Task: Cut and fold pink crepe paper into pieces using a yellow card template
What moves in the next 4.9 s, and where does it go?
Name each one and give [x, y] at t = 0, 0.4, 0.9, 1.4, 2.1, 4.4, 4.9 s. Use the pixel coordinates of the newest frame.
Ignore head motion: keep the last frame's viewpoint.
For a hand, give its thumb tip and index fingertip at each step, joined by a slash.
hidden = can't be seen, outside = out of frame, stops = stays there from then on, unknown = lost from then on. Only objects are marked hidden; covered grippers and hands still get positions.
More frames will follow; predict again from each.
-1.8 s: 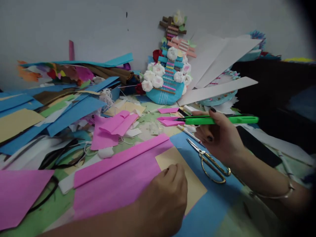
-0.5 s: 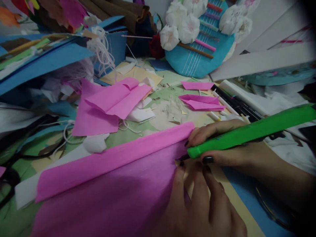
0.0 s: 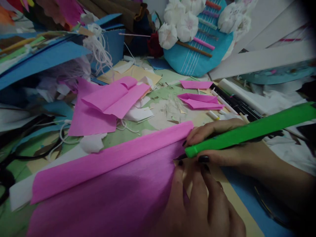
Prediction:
green utility knife: [248, 132] [250, 135] [251, 135] [255, 133] [263, 129] hidden hidden
left hand: [215, 201]/[217, 193] [225, 205]/[218, 196] [229, 211]/[220, 200] [226, 204]/[220, 196] [222, 202]/[221, 197] [200, 197]/[216, 191] [198, 196]/[213, 190]
right hand: [198, 161]/[193, 146] [199, 162]/[193, 148] [200, 158]/[196, 146] [205, 155]/[200, 144] [209, 151]/[205, 142] unknown

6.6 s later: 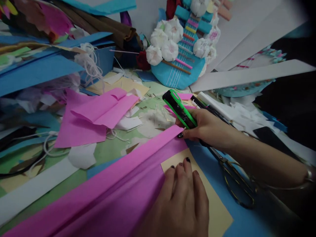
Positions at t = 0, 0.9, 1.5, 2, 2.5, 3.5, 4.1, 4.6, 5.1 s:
green utility knife: [183, 113] [182, 112] [182, 114] [259, 120] [307, 212] outside outside [300, 197] [260, 161]
large pink crepe paper sheet: [118, 197] [117, 197] [111, 205] [107, 219] [107, 219] [107, 219] [123, 208] [117, 181] [112, 185]
yellow card template: [207, 194] [207, 194] [207, 194] [207, 194] [207, 194] [207, 194] [228, 202] [244, 221] [244, 221]
left hand: [197, 200]/[197, 175] [196, 199]/[197, 178] [198, 201]/[198, 175] [201, 208]/[198, 173] [182, 173]/[180, 181] [172, 164]/[188, 175] [178, 150]/[181, 137] [163, 140]/[159, 129] [172, 142]/[159, 138]
right hand: [179, 137]/[179, 126] [179, 135]/[180, 124] [180, 137]/[178, 128] [241, 110]/[223, 127] [273, 196]/[261, 179] [210, 227]/[200, 204] outside outside/[278, 162] [246, 176]/[239, 162]

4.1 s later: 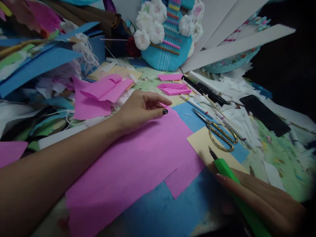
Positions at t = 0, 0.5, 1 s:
green utility knife: [238, 194] [268, 137] [238, 117]
large pink crepe paper sheet: [133, 165] [126, 152] [122, 148]
yellow card template: [215, 153] [226, 161] [226, 161]
left hand: [168, 111]/[171, 103] [158, 110]/[154, 104] [159, 95]/[151, 98]
right hand: [236, 198]/[218, 176] [280, 134]/[253, 115] [228, 131]/[223, 121]

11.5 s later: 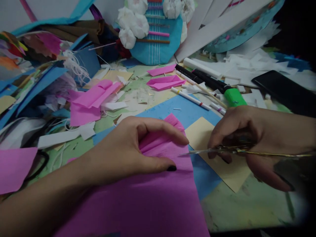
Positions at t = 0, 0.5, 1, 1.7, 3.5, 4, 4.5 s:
left hand: [173, 164]/[185, 145] [173, 165]/[187, 149] [174, 166]/[188, 150] [175, 168]/[188, 149] [175, 166]/[189, 150] [175, 168]/[190, 150] [173, 170]/[189, 149]
right hand: [236, 162]/[205, 168] [234, 177]/[219, 172] [256, 190]/[224, 183] [254, 185]/[232, 191] unknown

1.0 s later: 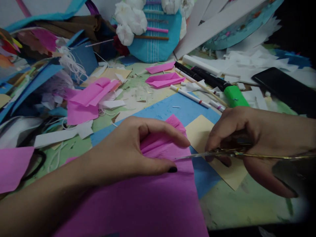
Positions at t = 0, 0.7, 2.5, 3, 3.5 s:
right hand: [257, 187]/[224, 180] [255, 183]/[231, 189] unknown

